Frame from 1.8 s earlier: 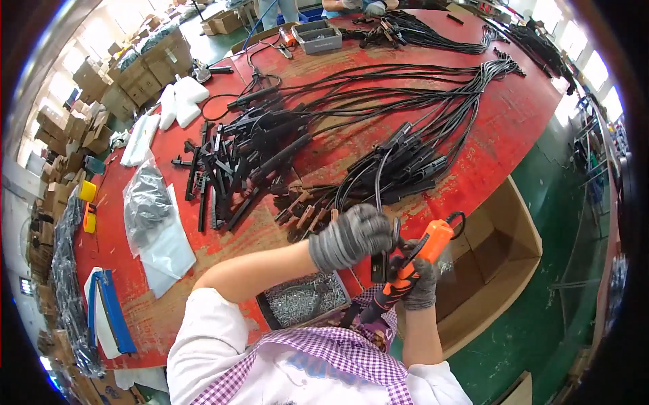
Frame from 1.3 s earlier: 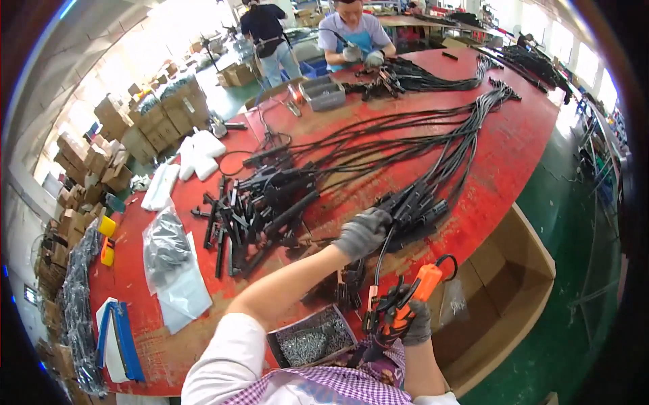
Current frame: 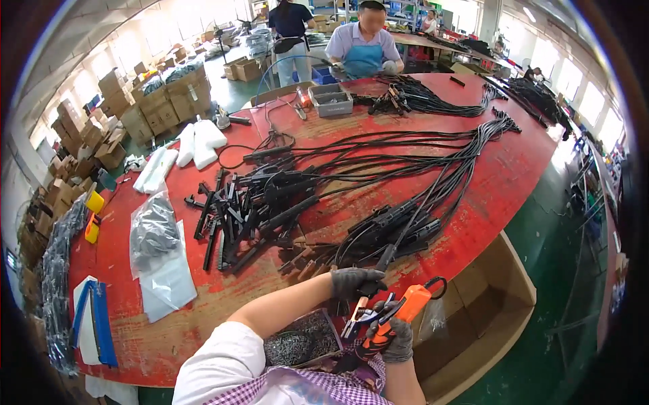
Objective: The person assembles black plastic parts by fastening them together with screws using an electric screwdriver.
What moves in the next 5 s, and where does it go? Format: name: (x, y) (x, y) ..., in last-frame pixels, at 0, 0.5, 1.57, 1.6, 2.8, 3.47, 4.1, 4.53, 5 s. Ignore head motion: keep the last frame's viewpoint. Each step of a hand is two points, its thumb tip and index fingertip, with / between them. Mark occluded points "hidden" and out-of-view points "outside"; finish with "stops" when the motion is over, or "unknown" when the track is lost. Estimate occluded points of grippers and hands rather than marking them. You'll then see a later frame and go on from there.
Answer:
orange electric screwdriver: (396, 318) (388, 323) (361, 339) (361, 338) (364, 340) (405, 305) (403, 304) (406, 304) (381, 299)
black electrode holder with cable: (365, 297) (334, 294) (314, 286) (314, 286) (322, 290) (327, 287) stops
left hand: (384, 275)/(378, 286) (332, 280)/(350, 288) (323, 280)/(329, 292) (323, 281)/(329, 292) (331, 290)/(335, 291) (321, 278)/(332, 297) (330, 292)/(337, 300) stops
right hand: (395, 322)/(388, 307) (389, 319)/(388, 308) (355, 343)/(369, 318) (356, 343)/(370, 318) (369, 344)/(380, 316) (441, 308)/(444, 277) (431, 303)/(437, 274) (434, 302)/(439, 274) (378, 300)/(397, 266)

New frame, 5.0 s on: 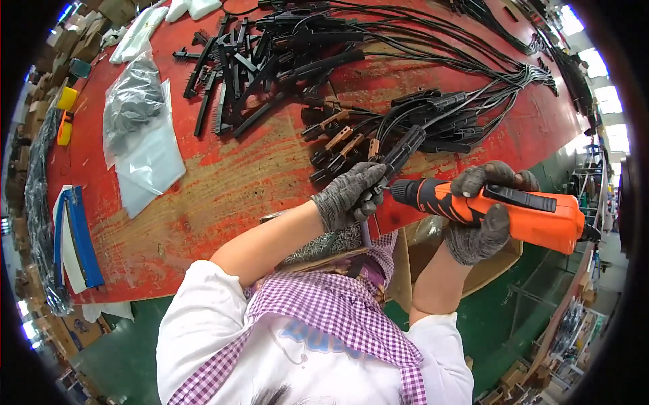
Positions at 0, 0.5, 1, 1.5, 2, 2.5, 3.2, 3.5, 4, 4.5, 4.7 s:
orange electric screwdriver: (497, 211) (490, 210) (486, 214) (490, 239) (493, 269) (478, 246) (468, 241) (470, 246) (464, 241) (462, 243) (472, 242)
black electrode holder with cable: (388, 166) (389, 167) (386, 166) (390, 171) (328, 10) (313, 14) stops
black electrode holder with cable: hidden hidden hidden hidden (396, 178) (393, 171) (373, 145) (445, 66) (477, 190) (461, 215) (484, 221)
left hand: (381, 167)/(383, 177) (382, 166)/(382, 179) (380, 165)/(379, 178) (387, 177)/(386, 176) (328, 35)/(322, 10) (382, 201)/(389, 190) (356, 171)/(354, 145) (376, 68)/(395, 69) (431, 209)/(440, 190) (413, 219)/(421, 208) (443, 123)/(439, 132)
right hand: (500, 213)/(520, 175) (483, 214)/(509, 183) (475, 217)/(503, 186) (490, 251)/(510, 225) (502, 271)/(512, 249) (481, 247)/(487, 226) (470, 244)/(473, 222) (473, 246)/(474, 228) (461, 246)/(462, 221) (461, 252)/(456, 227) (472, 250)/(467, 226)

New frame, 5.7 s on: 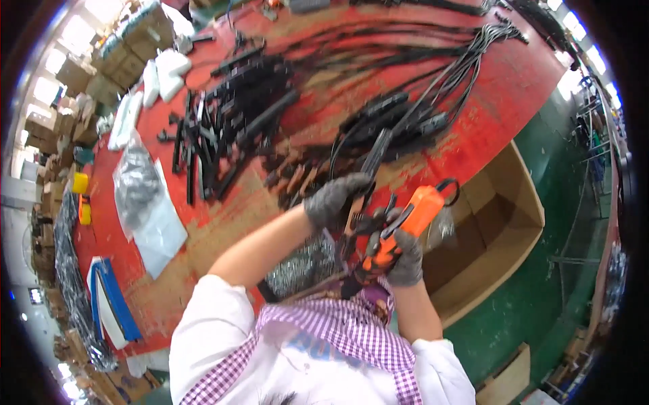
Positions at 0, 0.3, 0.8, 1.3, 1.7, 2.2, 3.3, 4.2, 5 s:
orange electric screwdriver: (403, 229) (392, 234) (401, 264) (366, 252) (359, 246) (375, 251) (410, 230) (441, 240) (457, 253)
black electrode holder with cable: (359, 206) (347, 213) (309, 190) (309, 197) (306, 198) (314, 194) (329, 196) (340, 195) (248, 87)
left hand: (366, 177)/(370, 190) (363, 197)/(371, 201) (315, 176)/(335, 181) (319, 183)/(341, 184) (325, 190)/(329, 194) (320, 184)/(328, 195) (327, 191)/(338, 198) (337, 196)/(344, 189) (268, 105)/(264, 88)
right hand: (400, 234)/(390, 215) (391, 233)/(385, 216) (411, 257)/(414, 227) (359, 252)/(375, 225) (347, 246)/(366, 219) (374, 253)/(389, 221) (421, 238)/(443, 198) (443, 248)/(460, 210) (461, 246)/(465, 231)

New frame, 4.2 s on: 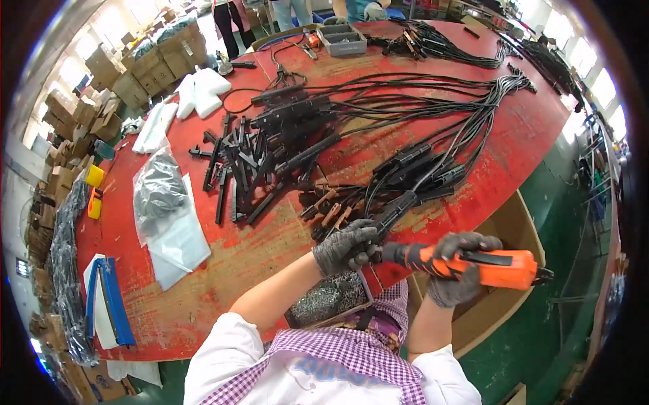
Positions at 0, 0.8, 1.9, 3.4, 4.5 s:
orange electric screwdriver: (469, 263) (472, 283) (426, 270) (405, 265) (404, 285)
black electrode holder with cable: (377, 229) (293, 119) (289, 114) (289, 114) hidden
black electrode holder with cable: hidden (369, 238) (386, 265) (368, 245) (349, 231)
left hand: (373, 229)/(377, 225) (310, 139)/(309, 122) (398, 241)/(401, 236) (369, 230)/(382, 243) (351, 230)/(353, 237)
right hand: (472, 268)/(482, 240) (476, 276)/(478, 265) (420, 278)/(418, 257) (401, 261)/(402, 247) (398, 292)/(413, 261)

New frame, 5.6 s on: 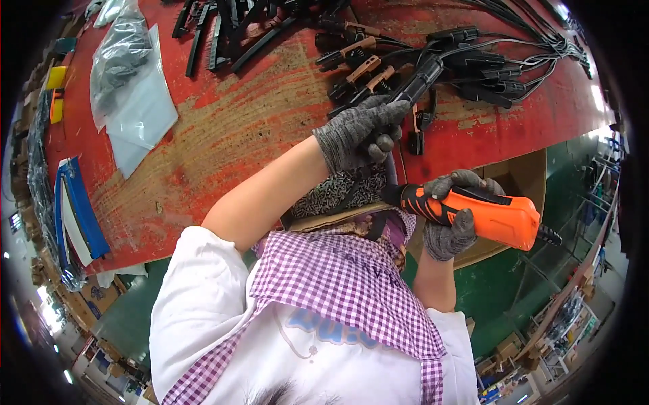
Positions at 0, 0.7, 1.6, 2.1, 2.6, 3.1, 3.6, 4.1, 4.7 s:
orange electric screwdriver: (472, 213) (468, 206) (473, 206) (482, 213) (542, 213) (534, 188) (554, 165) (541, 172) (538, 209)
left hand: (402, 103)/(401, 113) (404, 104)/(401, 112) (403, 102)/(403, 110) (395, 94)/(403, 113) (386, 95)/(400, 116) (388, 105)/(397, 116) (394, 104)/(397, 115) (392, 114)/(395, 128) (382, 109)/(392, 126)
right hand: (462, 217)/(487, 180) (451, 208)/(478, 173) (456, 204)/(484, 171) (484, 222)/(505, 183) (573, 249)/(593, 206) (552, 203)/(566, 165) (538, 168)/(558, 122) (534, 172)/(513, 121) (540, 216)/(546, 179)

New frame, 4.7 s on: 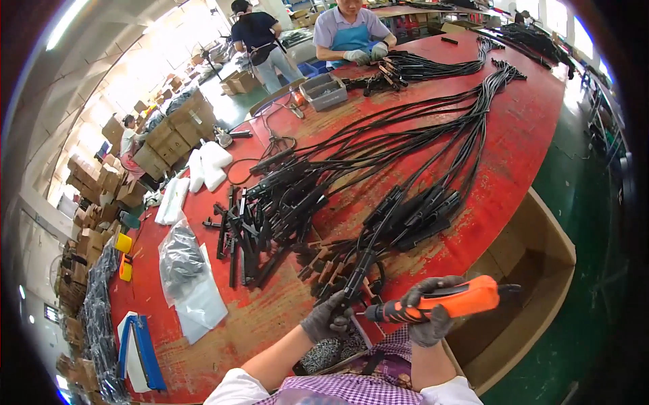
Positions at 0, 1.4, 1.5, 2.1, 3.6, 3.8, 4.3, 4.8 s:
orange electric screwdriver: (441, 303) (431, 319) (425, 318) (408, 322) (394, 323) stops
black electrode holder with cable: (355, 281) (301, 204) (301, 204) (301, 204) (301, 204) (301, 204) (301, 204) hidden
black electrode holder with cable: (374, 287) (362, 282) (350, 280) (379, 318) (375, 297) (380, 299) (380, 302) (379, 309)
left hand: (341, 293)/(354, 300) (354, 267)/(354, 268) (350, 263)/(353, 266) (385, 294)/(389, 290) (381, 270)/(399, 280) (388, 254)/(402, 263) (394, 271)/(399, 281) (381, 293)/(388, 302)
right hand: (437, 308)/(446, 275) (412, 327)/(420, 307) (408, 326)/(416, 306) (397, 335)/(391, 319) (392, 330)/(388, 310) (394, 331)/(390, 309) (396, 329)/(394, 309) (404, 318)/(397, 302)

